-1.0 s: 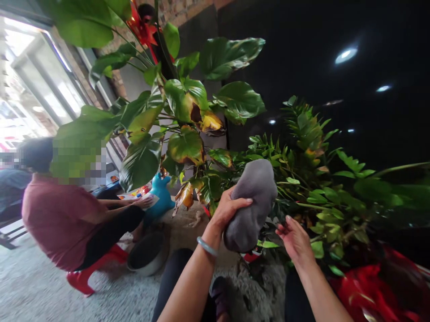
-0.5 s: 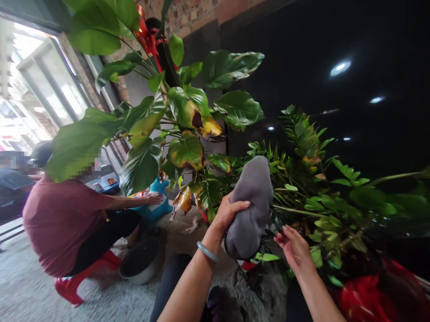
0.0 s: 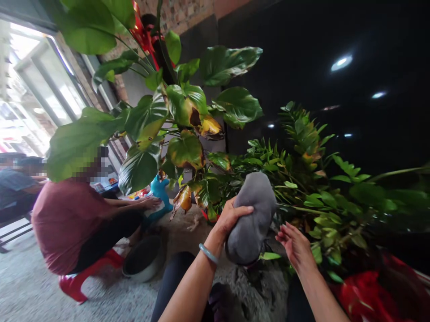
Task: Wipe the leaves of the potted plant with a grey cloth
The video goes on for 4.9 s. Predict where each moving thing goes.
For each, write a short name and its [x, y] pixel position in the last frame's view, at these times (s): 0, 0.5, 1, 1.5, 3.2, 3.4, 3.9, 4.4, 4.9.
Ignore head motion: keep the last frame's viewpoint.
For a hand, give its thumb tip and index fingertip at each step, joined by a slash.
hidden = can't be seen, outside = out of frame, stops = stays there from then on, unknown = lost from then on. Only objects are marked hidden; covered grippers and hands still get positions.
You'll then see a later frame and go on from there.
grey cloth: [251, 218] [251, 225] [249, 204] [248, 212] [249, 223] [251, 246] [254, 252] [243, 258] [230, 265]
left hand: [256, 214]/[255, 204] [253, 221]/[256, 210] [254, 209]/[254, 199] [252, 211]/[251, 200] [252, 223]/[253, 212] [253, 239]/[255, 228] [253, 246]/[256, 233] [249, 251]/[249, 240] [231, 250]/[233, 242]
right hand: [279, 226]/[285, 224] [278, 227]/[283, 226] [277, 228]/[282, 227] [278, 227]/[284, 228] [274, 226]/[281, 230] [276, 227]/[283, 231] [275, 229]/[281, 230] [263, 228]/[268, 229] [253, 229]/[255, 229]

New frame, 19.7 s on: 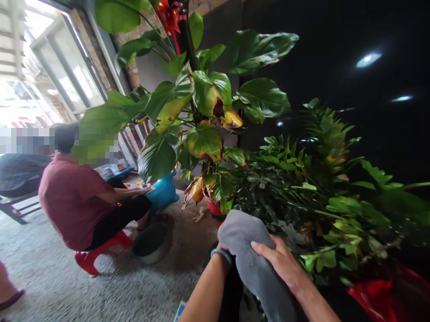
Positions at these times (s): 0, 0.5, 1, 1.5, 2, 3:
grey cloth: [257, 261] [260, 247] [268, 222] [278, 229] [284, 242] [277, 264]
right hand: [254, 237]/[251, 241] [255, 221]/[251, 224] [262, 202]/[259, 203] [273, 209]/[271, 211] [285, 221]/[281, 221] [277, 231]/[274, 232]

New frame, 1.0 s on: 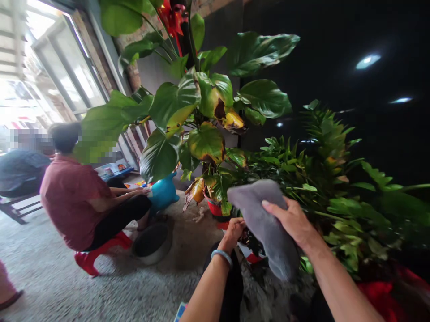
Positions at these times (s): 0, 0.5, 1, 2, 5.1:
grey cloth: [269, 223] [278, 230] [285, 243] [277, 265] [267, 248]
right hand: [262, 203]/[260, 204] [273, 210]/[271, 212] [285, 222]/[281, 222] [277, 232]/[274, 233] [265, 224]/[263, 222]

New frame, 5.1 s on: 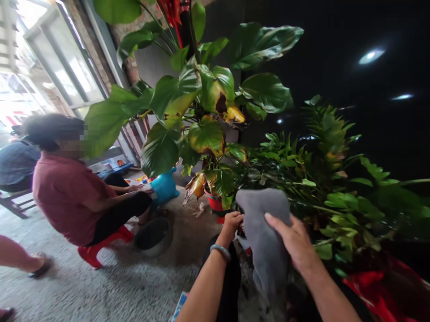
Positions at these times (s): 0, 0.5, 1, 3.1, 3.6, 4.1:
grey cloth: [266, 238] [267, 233] [266, 227] [267, 222] [264, 219] [268, 215]
right hand: [265, 215]/[263, 214] [263, 217]/[260, 214] [263, 211]/[260, 209] [268, 208]/[264, 210] [266, 205]/[263, 209] [271, 208]/[271, 209]

